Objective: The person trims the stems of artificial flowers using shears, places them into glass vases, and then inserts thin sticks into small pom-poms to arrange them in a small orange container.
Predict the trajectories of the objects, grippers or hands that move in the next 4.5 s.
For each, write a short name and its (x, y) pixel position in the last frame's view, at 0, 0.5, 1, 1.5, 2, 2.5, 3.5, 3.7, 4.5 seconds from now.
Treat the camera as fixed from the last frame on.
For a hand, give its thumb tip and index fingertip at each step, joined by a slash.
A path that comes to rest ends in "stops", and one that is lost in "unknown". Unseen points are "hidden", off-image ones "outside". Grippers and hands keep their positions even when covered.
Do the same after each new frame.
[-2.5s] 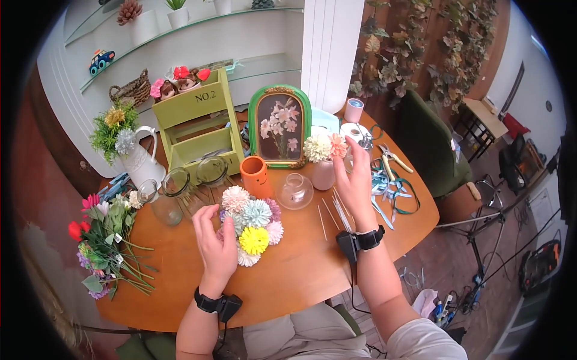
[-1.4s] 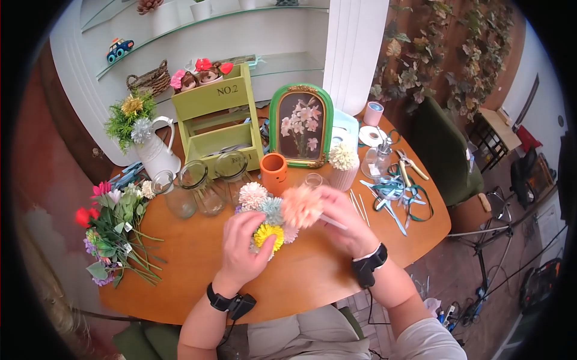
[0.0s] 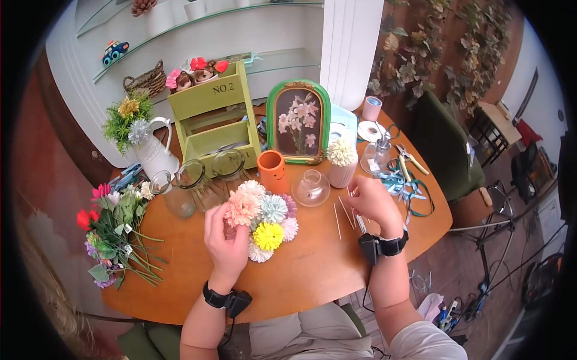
peach pom-pom flower: (242, 208) (244, 209) (256, 201) stops
cream pom-pom flower: (342, 152) (342, 152) (341, 149) (376, 138) (276, 226) (271, 228) (272, 237) (266, 231) (269, 230)
thin white stick: hidden hidden hidden hidden (303, 206) (298, 206) (308, 204) (348, 177) hidden
left hand: (241, 224)/(231, 204) (243, 221)/(231, 197) (254, 222)/(246, 204) (250, 223)/(241, 205) (267, 238)/(259, 217) (268, 242)/(260, 226) (272, 242)/(267, 233) (268, 239)/(263, 230) (269, 237)/(263, 227)
right hand: (347, 199)/(352, 194) (355, 173)/(360, 165) (336, 178)/(338, 155) (363, 170)/(374, 146) (284, 227)/(279, 212) (284, 226)/(281, 212) (310, 204)/(310, 200) (352, 172)/(352, 169) (339, 212)/(340, 209)

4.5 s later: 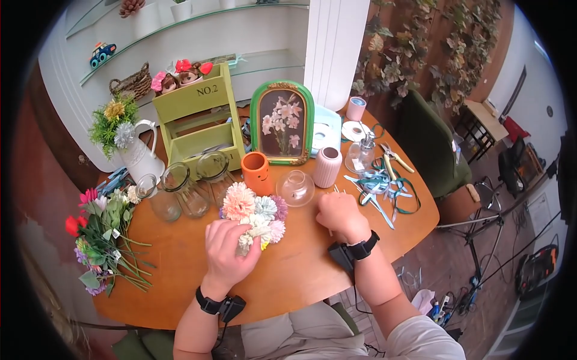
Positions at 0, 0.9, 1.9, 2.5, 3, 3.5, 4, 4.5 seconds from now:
cream pom-pom flower: (254, 231) (213, 207) (225, 187) (237, 184) stops
left hand: (255, 238)/(249, 228) (215, 222)/(203, 207) (233, 223)/(226, 204) (247, 226)/(227, 196) (237, 221)/(229, 203) (234, 225)/(233, 232) stops
right hand: (324, 212)/(325, 209) (321, 209)/(321, 207) (316, 209)/(318, 206) (314, 209)/(318, 206) (309, 200)/(315, 201) (298, 196)/(311, 199) (298, 203)/(299, 200) (266, 219)/(263, 198)

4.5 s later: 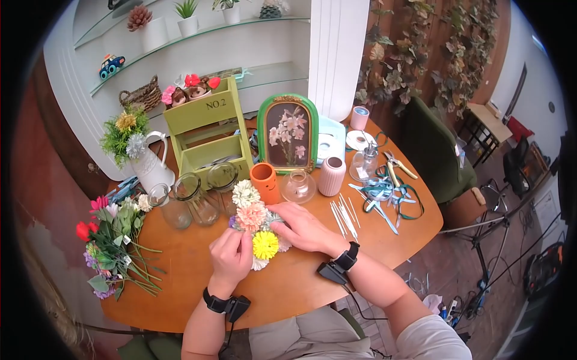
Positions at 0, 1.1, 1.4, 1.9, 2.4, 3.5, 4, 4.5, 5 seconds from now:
right hand: (274, 226)/(270, 206) (282, 213)/(282, 200) (293, 203)/(291, 196) (292, 205)/(291, 200) (292, 206)/(291, 201) (290, 208)/(291, 205) stops

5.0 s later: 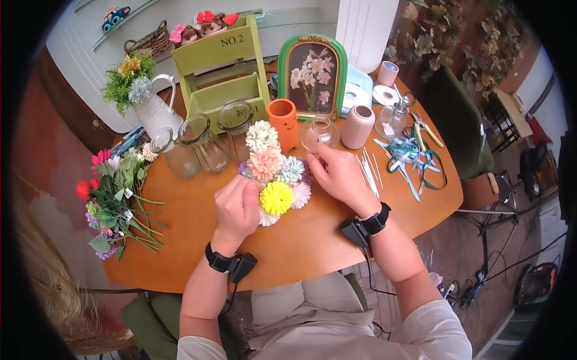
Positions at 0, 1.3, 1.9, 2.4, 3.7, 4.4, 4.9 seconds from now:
left hand: (252, 184)/(258, 190) (226, 159)/(232, 166) stops
right hand: (310, 158)/(314, 158) (317, 156)/(326, 160) (395, 161)/(389, 157) (372, 169)/(385, 158) (387, 186)/(387, 181) (382, 183)/(380, 180) (376, 178)/(373, 172)

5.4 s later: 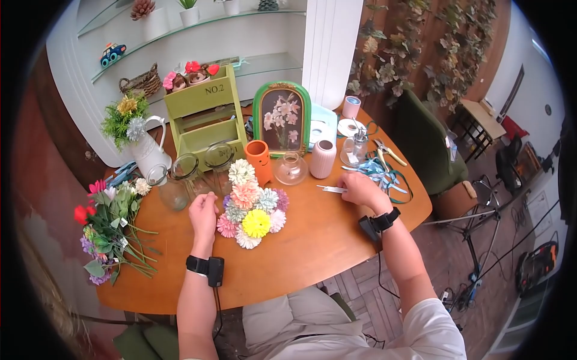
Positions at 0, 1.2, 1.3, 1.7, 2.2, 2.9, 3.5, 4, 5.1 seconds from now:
bunch of thin white sticks: (334, 189) hidden hidden (334, 191) (337, 191) (338, 192) (337, 189) (338, 190) (347, 192)
right hand: (346, 193)/(343, 186) (330, 192)/(328, 190) (333, 191)/(331, 189) (340, 192)/(332, 187) (347, 191)/(340, 189) (348, 195)/(335, 189) (348, 199)/(333, 192) (349, 193)/(334, 188) (362, 194)/(364, 196)

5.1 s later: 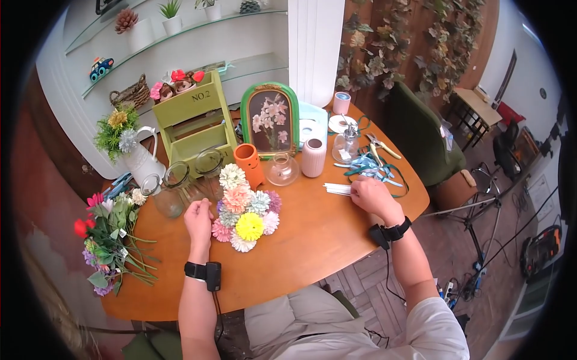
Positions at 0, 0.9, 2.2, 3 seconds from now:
thin white stick: hidden (288, 198) (267, 185) (314, 196)
left hand: (205, 198)/(210, 205) (205, 198)/(211, 205) (217, 203)/(219, 213) (216, 202)/(217, 212)
right hand: (355, 191)/(357, 192) (309, 195)/(308, 190) (275, 192)/(280, 193) (325, 193)/(328, 194)

